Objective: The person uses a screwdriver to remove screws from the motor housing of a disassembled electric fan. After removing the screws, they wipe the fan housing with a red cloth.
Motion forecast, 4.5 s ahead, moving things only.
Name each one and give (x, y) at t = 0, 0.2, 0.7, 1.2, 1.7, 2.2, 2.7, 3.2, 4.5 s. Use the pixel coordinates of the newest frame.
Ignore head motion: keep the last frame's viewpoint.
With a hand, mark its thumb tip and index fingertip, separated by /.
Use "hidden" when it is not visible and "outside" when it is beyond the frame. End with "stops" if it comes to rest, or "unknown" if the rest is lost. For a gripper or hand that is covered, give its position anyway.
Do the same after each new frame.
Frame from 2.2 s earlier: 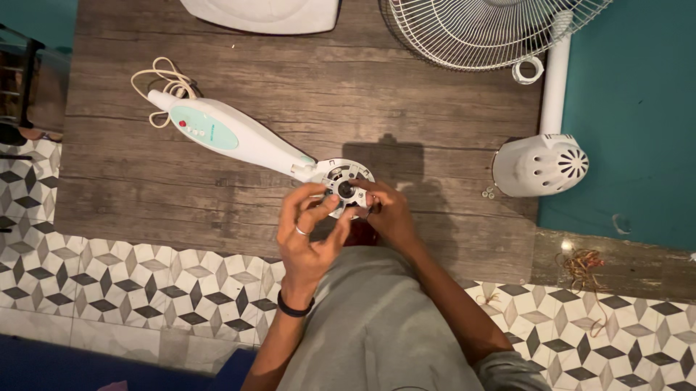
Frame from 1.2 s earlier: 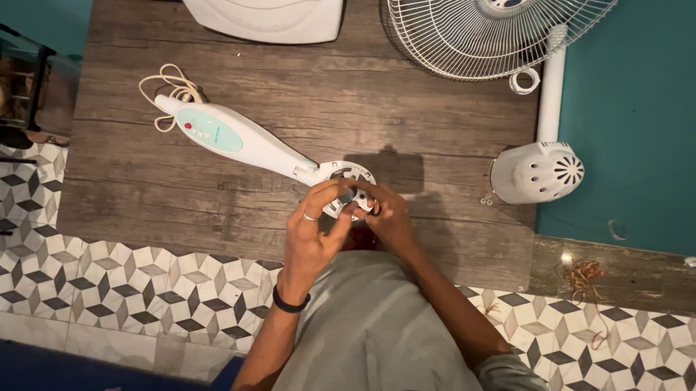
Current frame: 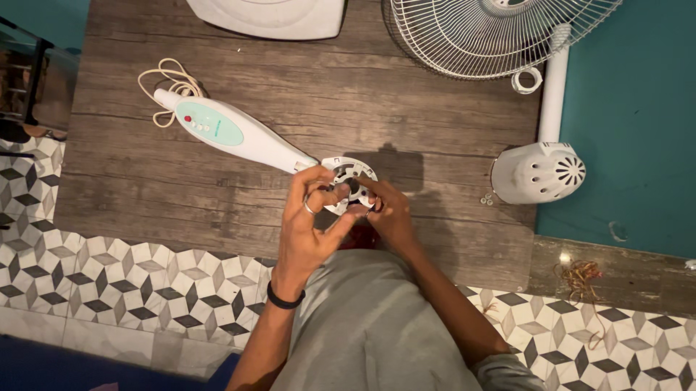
left hand: (352, 210)/(342, 199) (352, 202)/(349, 187) (358, 210)/(342, 193) (350, 195)/(336, 179) (354, 201)/(341, 184) (352, 198)/(342, 185) (353, 203)/(348, 188) (356, 205)/(343, 189) (353, 211)/(351, 191)
right hand: (353, 209)/(357, 176) (351, 209)/(359, 178) (354, 205)/(360, 176) (352, 207)/(360, 177) (352, 208)/(358, 177) (350, 209)/(358, 178) (354, 205)/(361, 177) (351, 206)/(361, 177) (365, 201)/(360, 177)

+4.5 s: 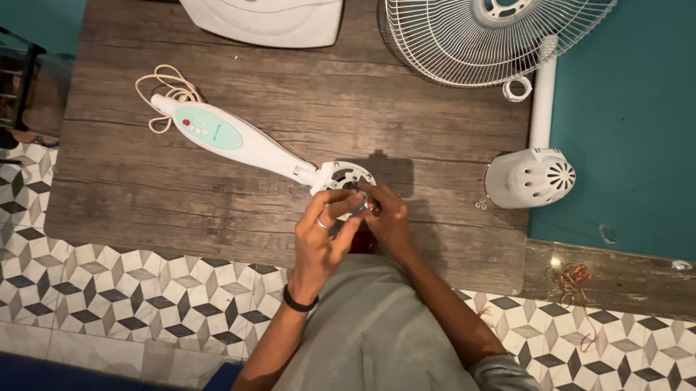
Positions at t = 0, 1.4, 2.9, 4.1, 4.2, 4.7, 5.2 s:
white fan body with motor and cord: (256, 147) (255, 148) (254, 150) (258, 153) (258, 153) (250, 150) (241, 144)
green-handled screwdriver: (350, 202) (351, 193) (345, 213) (343, 211) (350, 211) (289, 181) (246, 206)
left hand: (357, 215)/(355, 194) (370, 175)/(365, 189) (363, 206)/(350, 222) (357, 223)/(339, 219) (361, 226)/(355, 232) (305, 184)/(294, 196) (233, 184)/(237, 199)
right hand: (365, 207)/(361, 182) (357, 210)/(360, 184) (356, 216)/(350, 185) (360, 218)/(354, 178) (357, 219)/(350, 182) (353, 199)/(344, 167) (324, 196)/(348, 156)

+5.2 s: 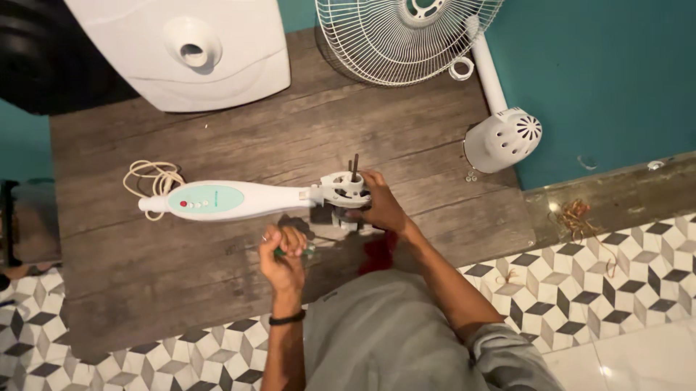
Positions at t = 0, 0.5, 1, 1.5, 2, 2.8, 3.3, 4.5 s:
white fan body with motor and cord: (257, 199) (260, 196) (252, 198) (252, 208) (254, 204) (255, 205) (267, 179) (267, 179)
green-handled screwdriver: (291, 251) (281, 244) (330, 233) (401, 223) (391, 220) (397, 226) (413, 200) (413, 200)
red cloth: (377, 253) (377, 253) (377, 253) (377, 253) (377, 253) (377, 253) (391, 244) (409, 199)
left hand: (274, 235)/(281, 248) (276, 238)/(278, 237) (327, 230)/(329, 220) (342, 232)/(326, 189) (342, 217)/(326, 187) (341, 206)/(318, 181) (393, 273)/(389, 231) (421, 216)/(402, 193)
right hand: (347, 218)/(355, 175) (352, 214)/(371, 183) (342, 253)/(343, 234) (396, 233)/(406, 227) (388, 238)/(399, 222) (383, 243)/(388, 234) (410, 227)/(415, 214) (482, 145)/(537, 138)

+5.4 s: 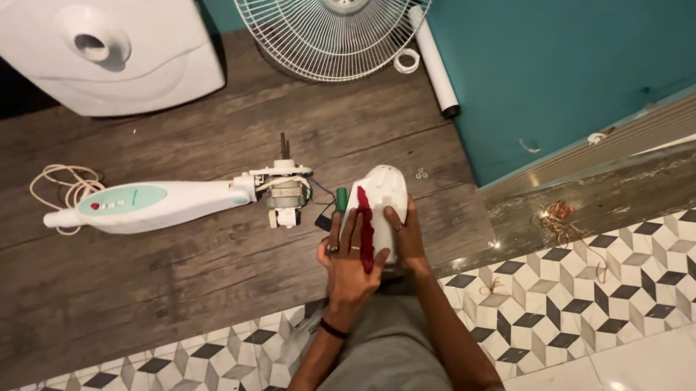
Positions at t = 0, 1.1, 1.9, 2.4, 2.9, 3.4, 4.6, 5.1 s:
red cloth: (365, 228) (366, 228) (361, 224) (362, 225) (361, 222) (356, 218) (349, 201) (341, 186)
white vented motor housing cover: (381, 206) (373, 215) (370, 209) (372, 210) (368, 203) (362, 208) (359, 197) (360, 203)
left hand: (382, 252)/(358, 217) (373, 249)/(365, 217) (370, 241)/(354, 209) (367, 242)/(352, 208) (365, 233)/(351, 201) (356, 223)/(345, 189) (351, 206)/(337, 175) (346, 200)/(333, 171)
right hand: (388, 209)/(397, 192) (380, 216)/(397, 190) (374, 215)/(397, 183) (371, 220)/(399, 185) (368, 215)/(395, 184) (361, 214)/(389, 188) (358, 205)/(381, 172) (351, 223)/(378, 169)

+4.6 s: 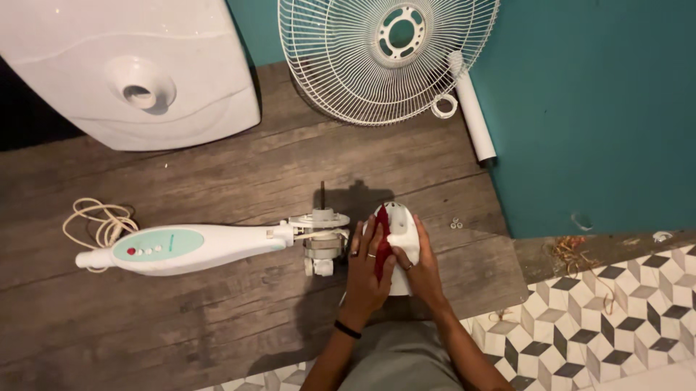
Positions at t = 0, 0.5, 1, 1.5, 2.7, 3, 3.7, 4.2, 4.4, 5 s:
red cloth: (383, 241) (381, 235) (389, 244) (394, 248) (370, 232) (400, 237) (397, 240) (385, 238) (404, 243) (414, 219)
white vented motor housing cover: (396, 241) (397, 248) (399, 248) (401, 251) (402, 250) (411, 239) (405, 245) (398, 243) (402, 234) (408, 208)
left hand: (393, 256)/(380, 225) (389, 252)/(378, 223) (392, 258)/(387, 233) (396, 266)/(393, 239) (365, 234)/(364, 225) (402, 252)/(403, 233) (397, 255)/(400, 234) (386, 252)/(376, 226) (408, 260)/(401, 232) (414, 230)/(418, 206)
right hand: (394, 248)/(416, 215) (387, 267)/(415, 215) (386, 270)/(414, 227) (384, 265)/(417, 229) (385, 279)/(424, 232) (392, 265)/(436, 238) (394, 280)/(432, 251) (393, 275)/(424, 237) (396, 267)/(422, 230) (427, 231)/(425, 210)

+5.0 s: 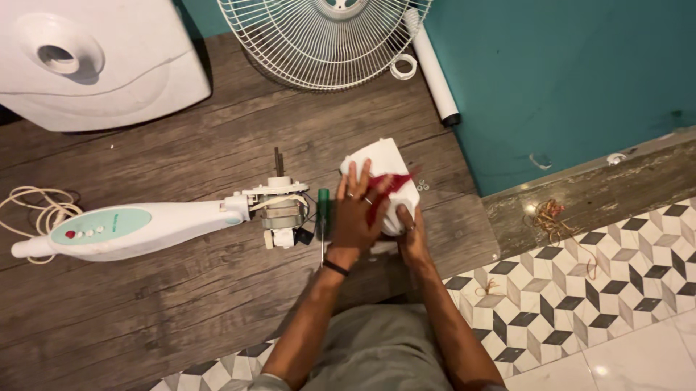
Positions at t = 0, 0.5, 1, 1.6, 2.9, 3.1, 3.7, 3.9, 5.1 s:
red cloth: (386, 191) (383, 191) (385, 188) (387, 169) (384, 150) (381, 151) (351, 156) (356, 160) (390, 188)
left hand: (386, 202)/(389, 178) (383, 204)/(383, 177) (384, 200)/(388, 174) (386, 179)/(390, 155) (381, 161)/(383, 142) (380, 162)/(379, 139) (350, 172)/(348, 151) (360, 177)/(352, 155) (393, 199)/(393, 174)
right hand: (403, 206)/(402, 188) (397, 206)/(394, 188) (383, 215)/(403, 195) (382, 218)/(398, 197) (386, 219)/(399, 203) (385, 219)/(397, 200) (389, 213)/(393, 195) (400, 211)/(410, 189) (407, 209)/(385, 198)

